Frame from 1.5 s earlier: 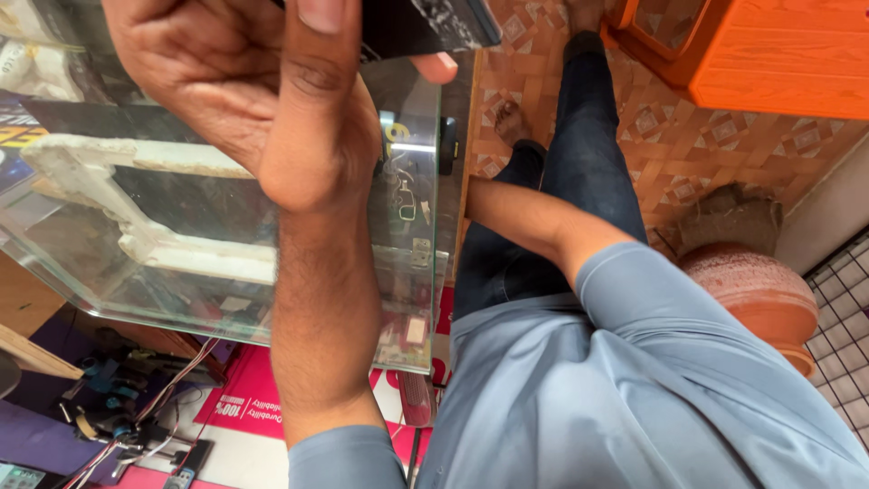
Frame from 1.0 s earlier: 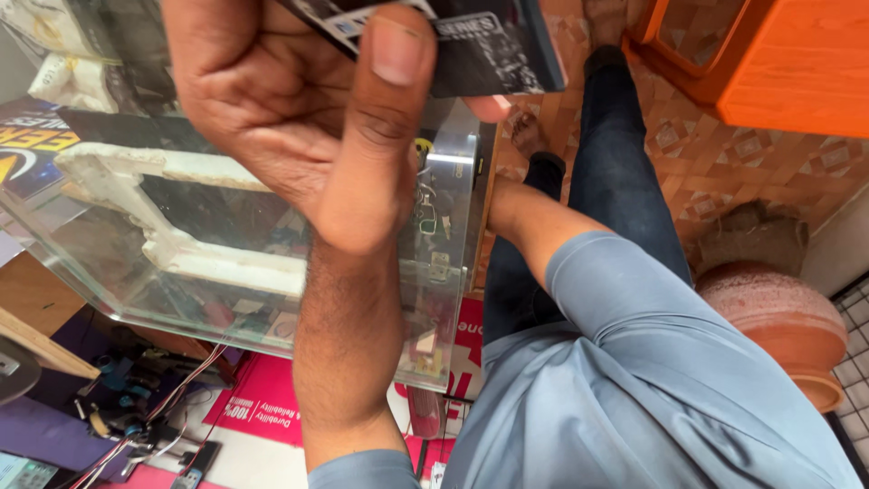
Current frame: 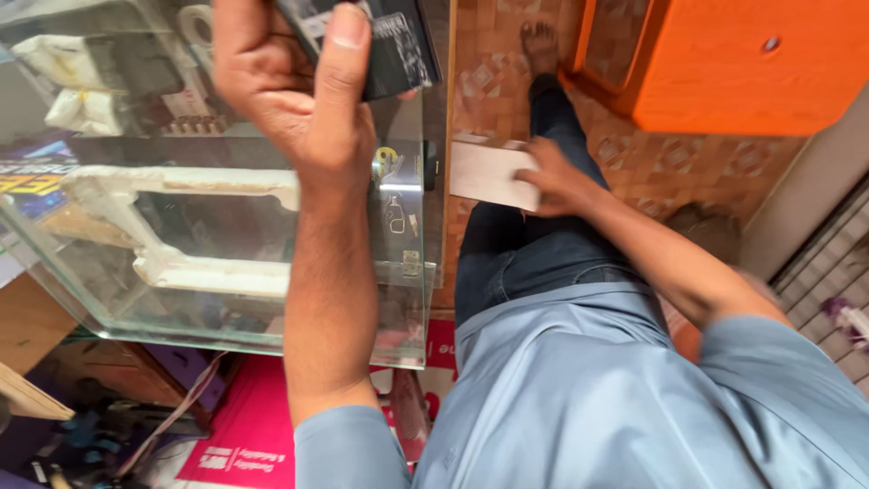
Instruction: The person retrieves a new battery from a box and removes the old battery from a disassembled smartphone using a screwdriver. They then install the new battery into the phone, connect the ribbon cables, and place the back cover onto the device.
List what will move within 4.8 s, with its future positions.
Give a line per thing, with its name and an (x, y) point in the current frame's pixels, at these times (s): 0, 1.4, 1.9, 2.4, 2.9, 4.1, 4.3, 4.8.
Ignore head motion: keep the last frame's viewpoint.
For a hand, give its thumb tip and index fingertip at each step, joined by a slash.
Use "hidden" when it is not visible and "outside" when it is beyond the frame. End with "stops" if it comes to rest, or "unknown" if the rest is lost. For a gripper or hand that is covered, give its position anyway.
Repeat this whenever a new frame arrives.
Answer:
battery in dark plastic packet: (373, 48) outside hidden hidden hidden hidden hidden hidden
white cardboard box: (494, 175) outside outside outside hidden hidden hidden outside
left hand: (352, 22)/outside outside unknown
right hand: (513, 210)/(506, 175) outside unknown

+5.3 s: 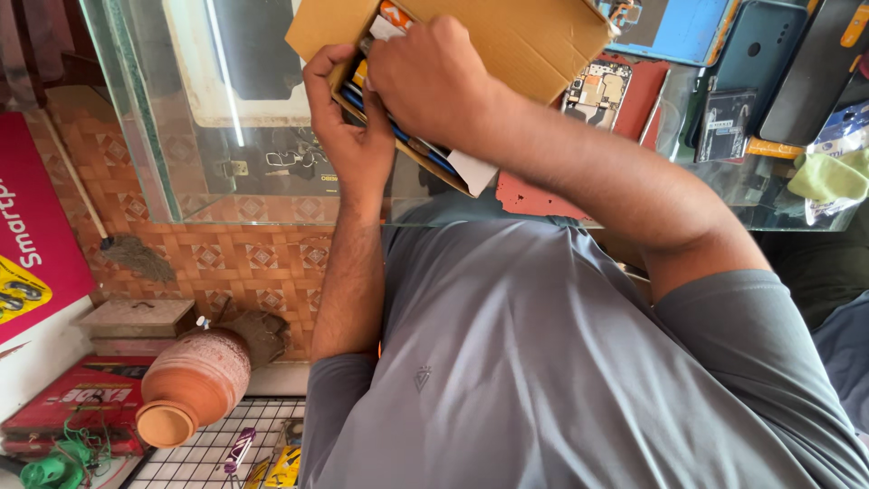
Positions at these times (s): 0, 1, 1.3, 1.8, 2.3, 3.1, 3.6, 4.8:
white cardboard box: (434, 88) (427, 77) (326, 47) (338, 30) stops
bubble wrap sleeve: (369, 45) (418, 47) (543, 51) (595, 125) (589, 167) (620, 153) (411, 213) (460, 158)
phone housing with light blue back: hidden (407, 51) (529, 54) (562, 131) (538, 170) (552, 158) (554, 131) (518, 95)
black phone battery: hidden hidden hidden hidden hidden hidden (539, 150) (514, 121)
small SIM tray: hidden hidden hidden hidden hidden hidden (601, 99) (520, 44)
left hand: (372, 78)/(348, 50) (330, 71)/(325, 27) (230, 27)/outside (524, 273)/(425, 136) (567, 242)/(520, 137) (471, 244)/(445, 151) (310, 287)/(313, 149) (519, 123)/(506, 69)
right hand: (389, 87)/(408, 84) (420, 83)/(432, 44) (607, 4)/outside (618, 127)/(662, 92) (608, 136)/(578, 136) (615, 120)/(581, 126) (627, 65)/(600, 85) (681, 74)/(683, 83)

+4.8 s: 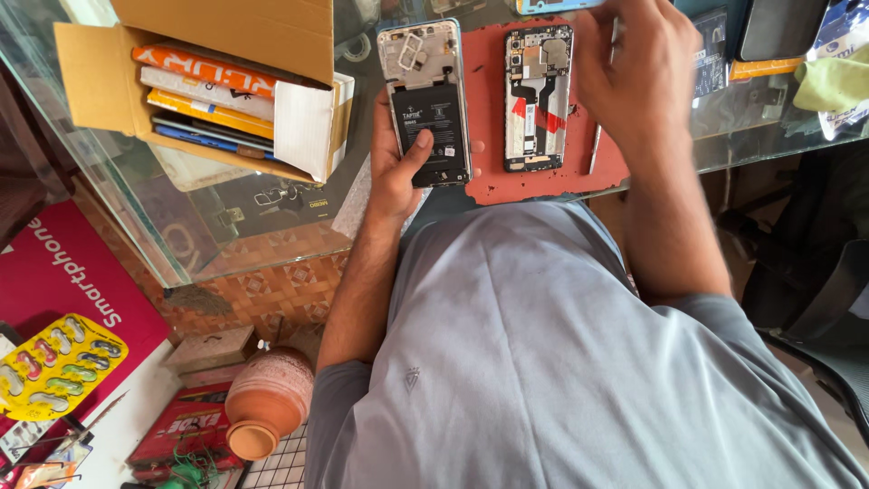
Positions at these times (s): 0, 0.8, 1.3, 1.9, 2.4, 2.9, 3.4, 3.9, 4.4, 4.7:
white cardboard box: (234, 95) (234, 95) (234, 95) (234, 95) (234, 95) (234, 95) (234, 95) (158, 95) (136, 89) (136, 89)
phone housing with light blue back: (425, 103) (433, 100) (440, 97) (430, 96) (434, 98) (439, 99) (448, 102) (375, 149) (403, 114) (407, 101)
black phone battery: (429, 129) (437, 122) (444, 120) (436, 118) (441, 120) (444, 122) (448, 125) (378, 171) (411, 136) (413, 122)
thin metal pry tool: (599, 122) (596, 93) (606, 82) (554, 93) stops
small SIM tray: (409, 53) (417, 50) (425, 43) (411, 44) (419, 47) (424, 49) (433, 48) (357, 105) (376, 64) (381, 61)
left hand: (429, 133)/(409, 78) (436, 136)/(414, 73) (404, 123)/(419, 71) (379, 113)/(432, 69) (392, 113)/(440, 85) (395, 114)/(433, 79) (369, 166)/(364, 148) (281, 120)/(256, 105) (368, 159)/(360, 132) (445, 130)/(402, 88)
right hand: (589, 30)/(596, 38) (600, 77)/(617, 83) (620, 72)/(627, 69) (528, 99)/(536, 83) (465, 161)/(467, 71) (466, 138)/(477, 75) (461, 147)/(458, 122) (394, 186)/(391, 141) (435, 148)/(422, 96) (455, 163)/(452, 111)

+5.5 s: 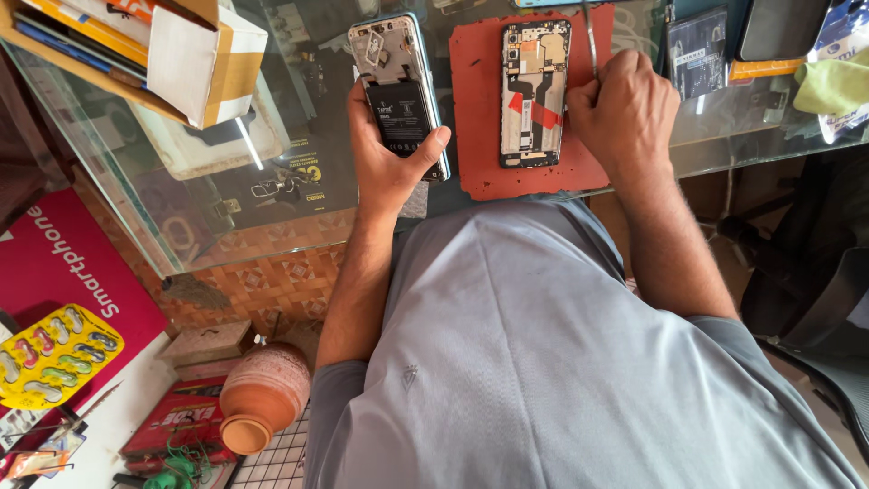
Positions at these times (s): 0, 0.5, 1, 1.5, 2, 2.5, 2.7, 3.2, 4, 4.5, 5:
phone housing with light blue back: (398, 98) (414, 101) (418, 103) (417, 100) (420, 101) (428, 109) (435, 110) (411, 101) (464, 90) (491, 90) (487, 94)
black phone battery: (401, 117) (413, 120) (414, 124) (413, 123) (415, 123) (420, 127) (424, 128) (378, 130) (321, 127) (317, 129) (313, 130)
thin metal pry tool: (593, 61) (585, 166) (508, 161) (504, 162) (490, 167) (501, 160) (532, 110) (513, 111) (521, 100) (550, 97) (551, 104)
small SIM tray: (375, 48) (392, 50) (398, 53) (397, 53) (402, 54) (412, 60) (419, 61) (390, 51) (441, 29) (471, 25) (462, 32)
left hand: (443, 133)/(385, 73) (462, 132)/(394, 73) (467, 134)/(384, 75) (466, 131)/(381, 77) (467, 132)/(381, 80) (468, 137)/(398, 77) (471, 142)/(411, 75) (413, 129)/(390, 79) (358, 117)/(272, 91) (384, 112)/(334, 80) (453, 95)/(439, 46)
right hand: (598, 81)/(614, 76) (569, 132)/(570, 130) (511, 139)/(501, 132) (506, 140)/(494, 132) (492, 147)/(482, 133) (498, 148)/(489, 136) (510, 104)/(493, 113) (511, 90)/(487, 101) (493, 102)/(510, 80) (523, 98)/(544, 78) (523, 105)/(541, 85)

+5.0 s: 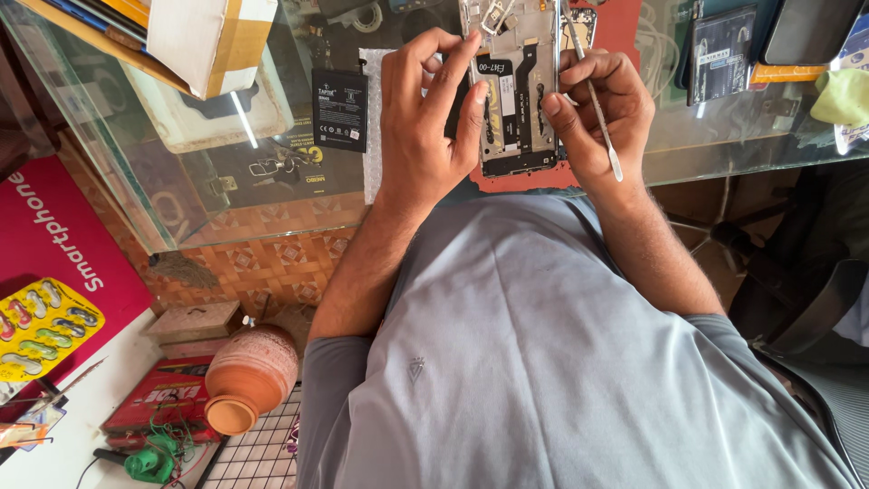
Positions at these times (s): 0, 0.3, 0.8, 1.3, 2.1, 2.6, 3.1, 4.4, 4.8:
phone housing with light blue back: (515, 84) (516, 87) (521, 87) (520, 87) (319, 73) (319, 70) (506, 130) (648, 161) (633, 146)
black phone battery: (339, 110) (339, 110) (339, 110) (339, 110) (290, 103) stops
thin metal pry tool: (595, 99) (594, 101) (597, 99) (596, 96) (399, 89) (411, 94) (582, 133) (660, 62) (660, 62)
opened smartphone with red tabs: (580, 34) (580, 34) (580, 34) (580, 34) (580, 34) (580, 34) (580, 34) (541, 89) (504, 74)
small SIM tray: (496, 16) (494, 17) (499, 18) (499, 18) hidden hidden (351, 70) stops
left hand: (483, 82)/(475, 29) (482, 78)/(480, 50) (488, 75)/(482, 69) (432, 87)/(408, 58) (317, 99)/(283, 75) (348, 94)/(312, 60) (495, 149)/(497, 122) (567, 119)/(571, 45) (576, 142)/(567, 83)
right hand: (551, 98)/(572, 79) (550, 98)/(570, 79) (555, 97)/(575, 78) (553, 96)/(574, 76) (403, 114)/(390, 92) (405, 109)/(397, 90) (548, 139)/(562, 128) (671, 166)/(660, 133) (651, 149)/(629, 110)

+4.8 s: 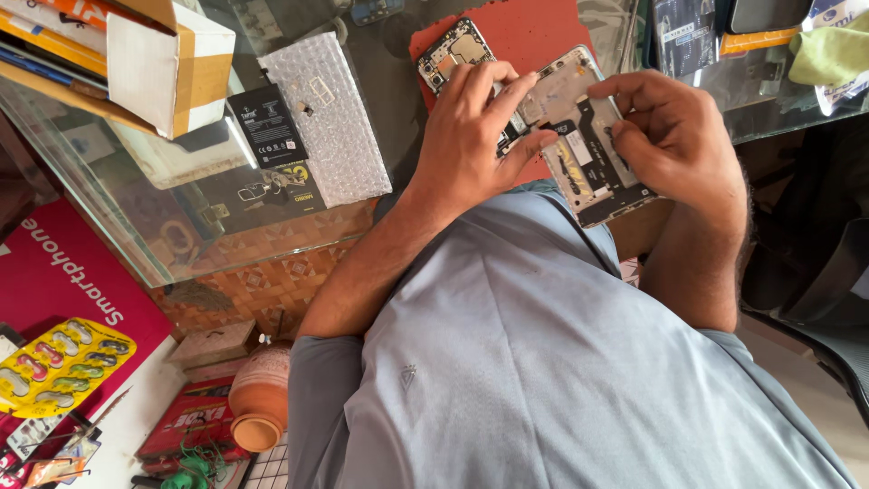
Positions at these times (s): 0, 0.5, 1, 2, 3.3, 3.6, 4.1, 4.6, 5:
phone housing with light blue back: (588, 136) (570, 163) (514, 202) (538, 152) (481, 138) stops
opened smartphone with red tabs: (468, 79) (471, 90) (471, 90) (476, 93) (455, 72) (457, 78) (453, 81) stops
left hand: (550, 135)/(532, 79) (524, 153)/(509, 147) (514, 165)/(526, 167) (472, 130)/(452, 125) (446, 79)/(433, 82) (420, 92)/(413, 84) (432, 95)/(423, 94) stops
right hand: (626, 131)/(598, 96) (604, 136)/(578, 114) (558, 139)/(547, 127) (561, 128)/(567, 132) (466, 104)/(464, 82) (480, 92)/(478, 78) (488, 84)/(489, 74) (500, 80)/(500, 73) (471, 103)/(465, 82)

